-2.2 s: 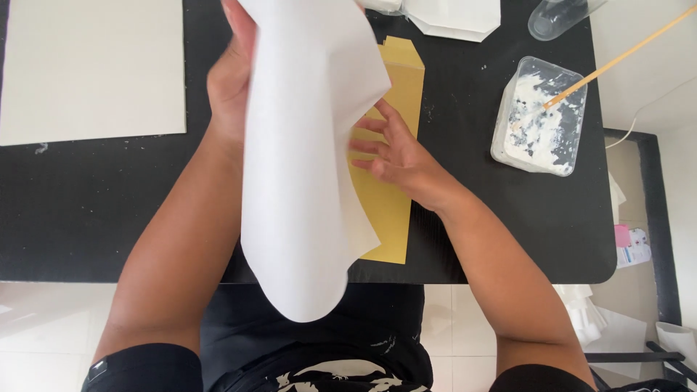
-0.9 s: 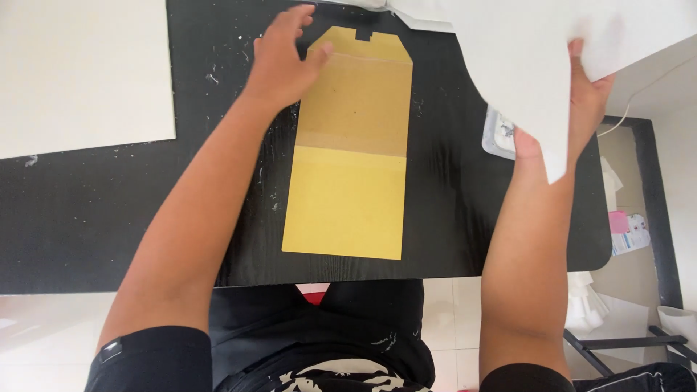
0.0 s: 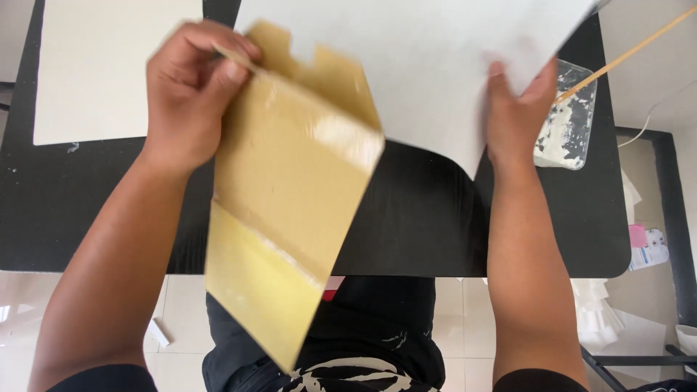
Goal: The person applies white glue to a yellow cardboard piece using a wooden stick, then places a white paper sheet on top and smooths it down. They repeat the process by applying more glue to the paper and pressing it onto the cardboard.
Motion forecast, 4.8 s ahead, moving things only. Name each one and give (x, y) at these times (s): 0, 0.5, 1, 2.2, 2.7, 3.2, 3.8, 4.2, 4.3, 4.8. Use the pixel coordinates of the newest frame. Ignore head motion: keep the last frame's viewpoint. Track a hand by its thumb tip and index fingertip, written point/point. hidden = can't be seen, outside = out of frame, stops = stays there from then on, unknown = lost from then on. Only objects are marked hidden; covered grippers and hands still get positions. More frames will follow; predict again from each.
white paper sheet: (419, 60) (419, 91) (412, 97) (353, 100) stops
yellow cardboard template: (285, 207) (329, 159) (336, 157) (351, 169) stops
left hand: (246, 61)/(243, 57) (308, 38)/(311, 40) (317, 54)/(315, 46) (323, 71)/(314, 77) (328, 73)/(318, 77) (328, 75)/(320, 74) (329, 76)/(321, 75) (340, 83)/(329, 52) (363, 106)/(348, 70) (377, 146)/(366, 83)
right hand: (495, 63)/(525, 39) (450, 90)/(475, 51) (439, 92)/(435, 70) (422, 109)/(417, 80) (422, 111)/(417, 81) (422, 111)/(417, 81) (422, 110)/(416, 81) (422, 111)/(417, 82) (422, 111)/(416, 81) (423, 110)/(438, 73)

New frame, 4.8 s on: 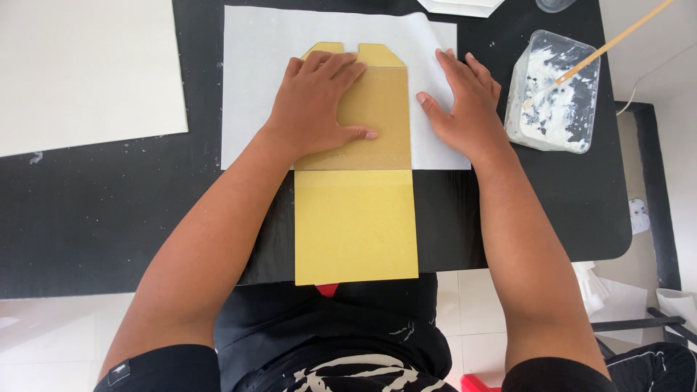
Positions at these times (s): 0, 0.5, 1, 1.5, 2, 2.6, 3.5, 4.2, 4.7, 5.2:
white paper sheet: (346, 89) (345, 89) (322, 89) (328, 91) stops
left hand: (375, 138)/(361, 69) (374, 140)/(356, 70) (328, 93)/(354, 69) (350, 93)/(349, 65) (353, 104)/(354, 59) (416, 113)/(413, 70) (406, 81)/(412, 52) (395, 117)/(402, 93) (394, 122)/(405, 97) (356, 173)/(359, 159)
right hand: (423, 96)/(437, 55) (456, 89)/(482, 37) (373, 94)/(359, 64) (360, 106)/(363, 101) (387, 195)/(402, 150) (390, 197)/(402, 155) (392, 195)/(404, 154) (392, 198)/(403, 158) (392, 196)/(404, 158) (378, 113)/(390, 92)

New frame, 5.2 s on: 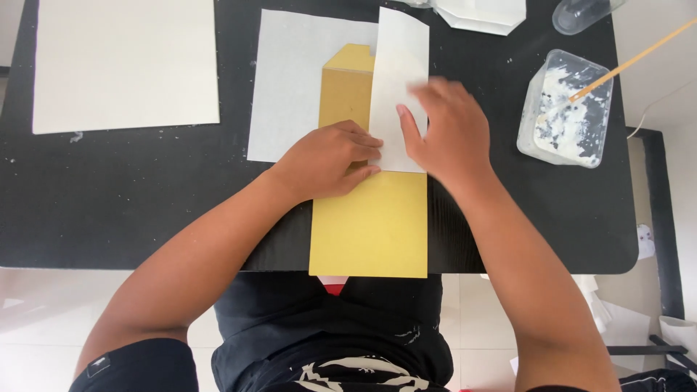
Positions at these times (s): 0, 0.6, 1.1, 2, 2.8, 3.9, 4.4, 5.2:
white paper sheet: (357, 93) (357, 93) (354, 90) (371, 94) stops
left hand: (375, 171)/(377, 159) (350, 122)/(339, 107) (314, 98)/(282, 50) (312, 70)/(309, 86) (373, 94)/(363, 111) (368, 79)/(369, 48) (361, 75)/(353, 37) (347, 49)/(336, 20)
right hand: (399, 115)/(411, 97) (373, 87)/(387, 49) (372, 90)/(387, 49) (372, 90)/(389, 49) (388, 85)/(390, 48) (379, 86)/(392, 46) stops

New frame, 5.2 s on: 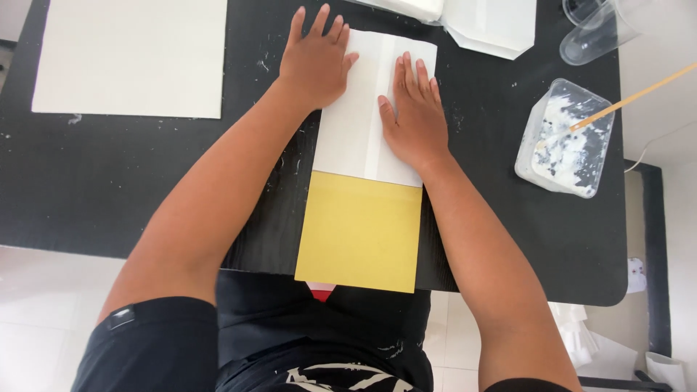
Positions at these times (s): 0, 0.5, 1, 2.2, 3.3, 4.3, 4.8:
white paper sheet: (372, 107) (375, 105) (402, 121) (422, 125) stops
yellow cardboard template: (366, 185) (366, 185) (395, 203) (429, 201) stops
wooden glue stick: (634, 97) (634, 97) (634, 97) (634, 97) (634, 97) (669, 108) (666, 112)
left hand: (355, 55)/(346, 25) (332, 255)/(326, 181) (359, 311)/(375, 221) (386, 218)/(344, 161) (442, 215)/(441, 166) stops
right hand: (384, 97)/(399, 59) (384, 98)/(399, 58) (408, 112)/(427, 75) (450, 116)/(464, 88) (492, 102)/(502, 71) (682, 101)/(675, 99) (691, 101)/(684, 100)

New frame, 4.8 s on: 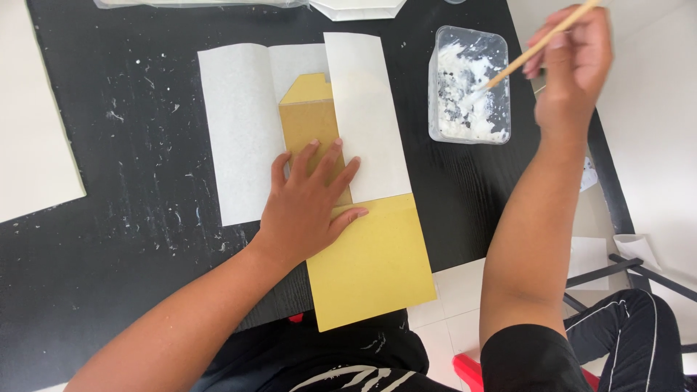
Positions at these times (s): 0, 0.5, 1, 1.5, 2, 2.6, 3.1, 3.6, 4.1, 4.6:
wooden glue stick: (542, 44) (561, 36) (573, 40) (561, 43) (574, 42) (579, 55) (581, 47) (444, 58) (313, 118) (312, 120)
right hand: (559, 28)/(555, 27) (573, 23)/(565, 24) (563, 41)/(553, 44) (542, 47)/(532, 54) (603, 24)/(588, 27) (576, 51)/(568, 58) (602, 37)/(589, 40) (494, 31)/(490, 26) (275, 134)/(289, 130) (274, 142)/(285, 136)

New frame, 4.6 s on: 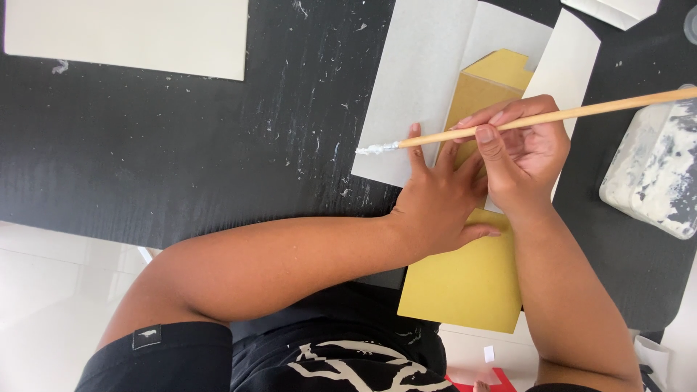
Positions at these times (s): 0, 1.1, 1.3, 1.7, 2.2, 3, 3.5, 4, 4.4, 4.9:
wooden glue stick: (534, 120) (531, 122) (530, 120) (534, 117) (508, 105) (519, 101) (519, 104) (537, 94) (547, 96) (518, 113)
right hand: (481, 124)/(496, 124) (480, 127)/(496, 126) (473, 129)/(488, 128) (485, 116)/(499, 118) (487, 103)/(498, 104) (496, 100)/(509, 100) (485, 108)/(501, 106) (488, 95)/(508, 95) (488, 98)/(507, 97) (464, 127)/(484, 122)

